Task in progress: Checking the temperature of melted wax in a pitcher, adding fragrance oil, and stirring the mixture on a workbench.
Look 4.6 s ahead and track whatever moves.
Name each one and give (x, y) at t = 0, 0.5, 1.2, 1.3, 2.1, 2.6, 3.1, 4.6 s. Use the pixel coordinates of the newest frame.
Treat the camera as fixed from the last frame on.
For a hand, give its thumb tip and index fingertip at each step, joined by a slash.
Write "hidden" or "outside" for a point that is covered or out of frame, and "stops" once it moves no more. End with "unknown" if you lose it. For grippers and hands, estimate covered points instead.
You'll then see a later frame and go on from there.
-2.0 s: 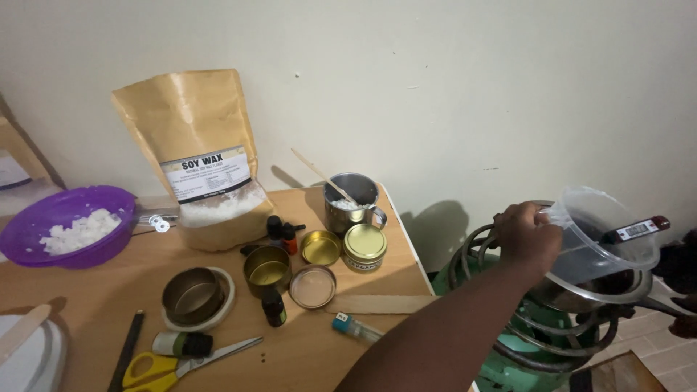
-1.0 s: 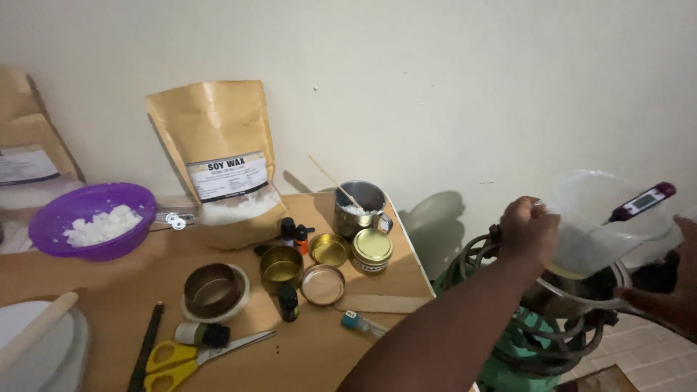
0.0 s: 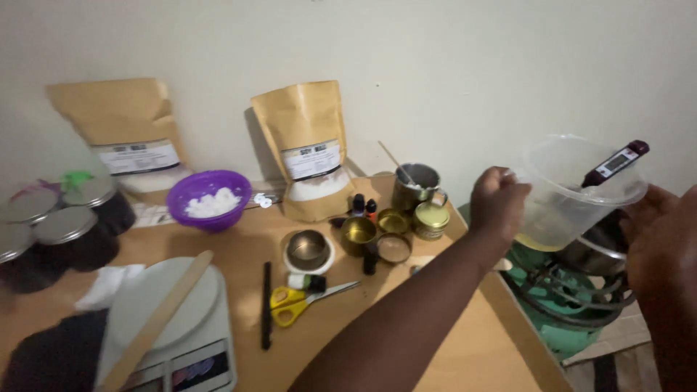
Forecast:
clear plastic pitcher: (568, 194) (448, 224) (288, 298) (294, 309) (329, 334) (330, 327) stops
digital probe thermometer: (610, 167) (500, 181) (352, 256) (358, 268) (384, 310) (384, 307) (383, 313) (430, 282)
left hand: (529, 186)/(509, 186) (403, 219)/(394, 208) (239, 309)/(232, 302) (242, 317)/(238, 305) (273, 340)/(276, 318) (226, 326)/(250, 305) (225, 324)/(236, 310) (244, 324)/(255, 321)
right hand: (695, 188)/(639, 182) (583, 201)/(520, 191) (385, 277)/(351, 249) (394, 294)/(357, 256) (431, 277)/(385, 284) (456, 269)/(461, 268) (386, 272)/(393, 267) (446, 263)/(451, 261)

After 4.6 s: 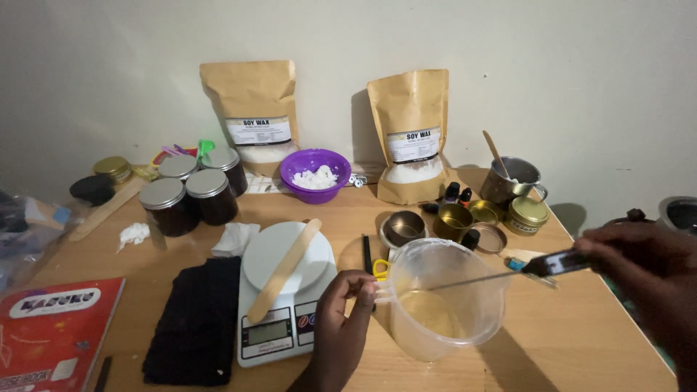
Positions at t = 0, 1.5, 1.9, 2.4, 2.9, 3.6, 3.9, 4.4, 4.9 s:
digital probe thermometer: (550, 265) (381, 214) stops
bronze tin labelled honeysuckle: (404, 229) (413, 191) (521, 179) (535, 176) (539, 163) (567, 242) (559, 238) (526, 289) (527, 296)
left hand: (369, 285)/(376, 285) (362, 290)/(370, 285) (363, 289)/(369, 282) (361, 288)/(370, 283) (378, 306)/(376, 282) (384, 314)/(378, 284) (383, 319)/(374, 280) (388, 322)/(376, 282) (390, 322)/(379, 283)
right hand: (578, 245)/(583, 244) (418, 197)/(415, 169) (549, 155)/(511, 167) (557, 156)/(514, 164) (569, 171)/(536, 161) (556, 203)/(551, 243) (552, 208)/(544, 238) (523, 303)/(517, 271) (532, 232)/(535, 232)

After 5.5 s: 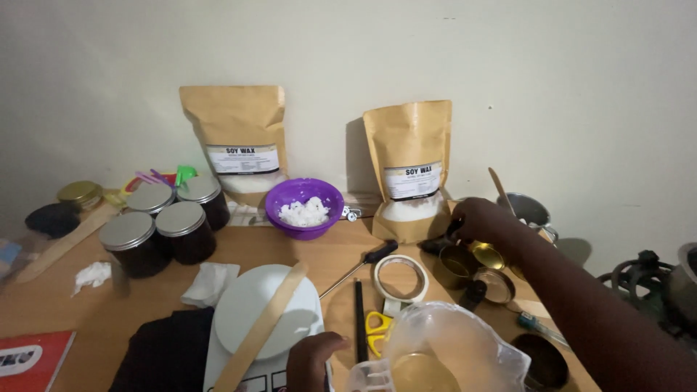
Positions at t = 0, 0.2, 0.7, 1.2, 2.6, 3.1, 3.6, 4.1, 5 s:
small purple dye bottle: (454, 228) (455, 223) (475, 196) (444, 231) hidden hidden (445, 236) stops
small blue dye bottle: (432, 246) (432, 246) (432, 246) (432, 246) (427, 248) (411, 240) stops
fragrance oil bottle with green and white label: (393, 308) (393, 308) (393, 308) (393, 308) (393, 308) (393, 308) (393, 308) (395, 308) (428, 258)
left hand: (343, 363)/(344, 342) outside/(348, 342) (354, 385)/(341, 345) (368, 382)/(359, 345) (367, 390)/(359, 348) (378, 390)/(378, 355) outside/(373, 362) outside/(371, 363) (414, 331)/(384, 275)
right hand: (454, 243)/(456, 234) (464, 222)/(461, 214) (487, 197)/(483, 187) (439, 231)/(450, 232) (429, 237)/(419, 236) (430, 227)/(425, 226) (437, 302)/(420, 306) (415, 318)/(413, 312) (453, 243)/(443, 238)

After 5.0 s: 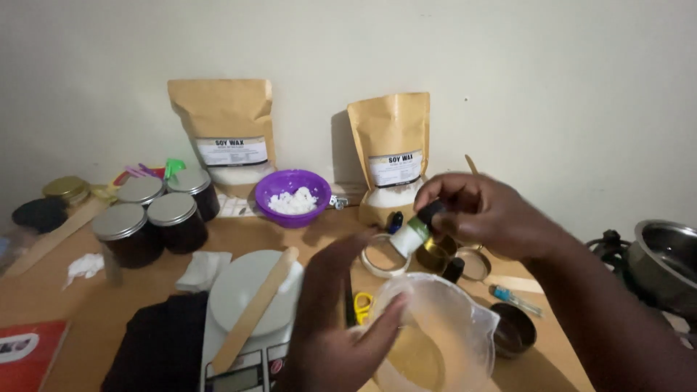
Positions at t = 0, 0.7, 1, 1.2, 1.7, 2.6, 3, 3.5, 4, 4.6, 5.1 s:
fragrance oil bottle with green and white label: (411, 236) (475, 278) (470, 276) (452, 262) (451, 261) (445, 258) (473, 215) (467, 230) (453, 249) (449, 257) (452, 260)
black bottle cap: (432, 212) (486, 268) (486, 266) (471, 245) (452, 225) (422, 261) (351, 246) (310, 319) stops
left hand: (397, 293)/(369, 242) (495, 299)/(466, 281) (506, 281)/(503, 283) (474, 258)/(473, 284) (471, 288)/(479, 251) (439, 233)/(424, 258) (335, 198)/(361, 241) (325, 306)/(322, 309) stops
right hand: (432, 221)/(423, 217) (480, 224)/(528, 279) (481, 231)/(507, 279) (486, 248)/(458, 244) (460, 261)/(458, 207) (435, 271)/(433, 239) (502, 218)/(494, 220) (482, 223)/(459, 213) (471, 228)/(456, 226) (455, 235)/(446, 236) (457, 240)/(447, 234)

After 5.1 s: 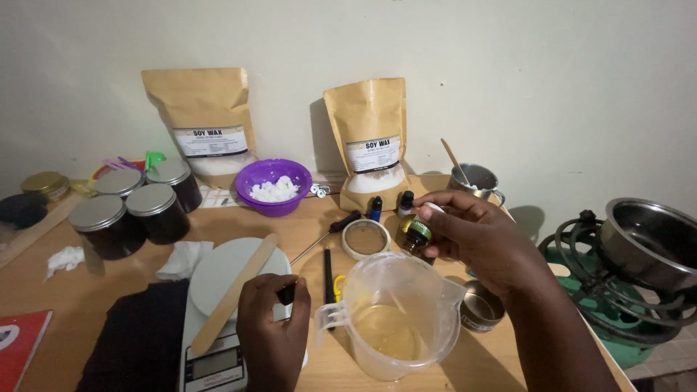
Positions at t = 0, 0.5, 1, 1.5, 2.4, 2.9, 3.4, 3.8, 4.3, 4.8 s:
fragrance oil bottle with green and white label: (418, 232) (419, 233) (420, 233) (420, 234) (473, 257) (467, 263) (456, 271) (451, 274) stops
right hand: (421, 212)/(413, 208) (421, 212)/(410, 206) (422, 212)/(410, 208) (424, 212)/(412, 209) (492, 246)/(486, 244) (495, 254)/(487, 251) (479, 265)/(475, 261) (473, 266)/(472, 259) stops

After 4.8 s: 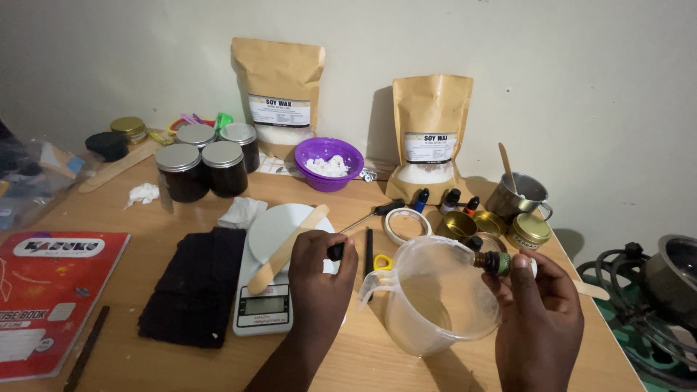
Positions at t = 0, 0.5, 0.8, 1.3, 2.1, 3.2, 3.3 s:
fragrance oil bottle with green and white label: (499, 264) (498, 264) (496, 264) (496, 264) (501, 262) (480, 265) (474, 250)
black bottle cap: (335, 252) (335, 251) (335, 252) (336, 252) (342, 239) (464, 235) (447, 223)
left hand: (349, 242)/(347, 240) (348, 242)/(346, 240) (347, 242)/(347, 240) (348, 241)/(346, 241) (359, 235)/(349, 230) (484, 251)/(476, 222) (470, 233)/(454, 209)
right hand: (523, 256)/(521, 251) (520, 258)/(521, 252) (518, 257)/(520, 249) (517, 258)/(520, 251) (529, 257)/(522, 253) (515, 219)/(460, 270) (464, 240)/(474, 253)

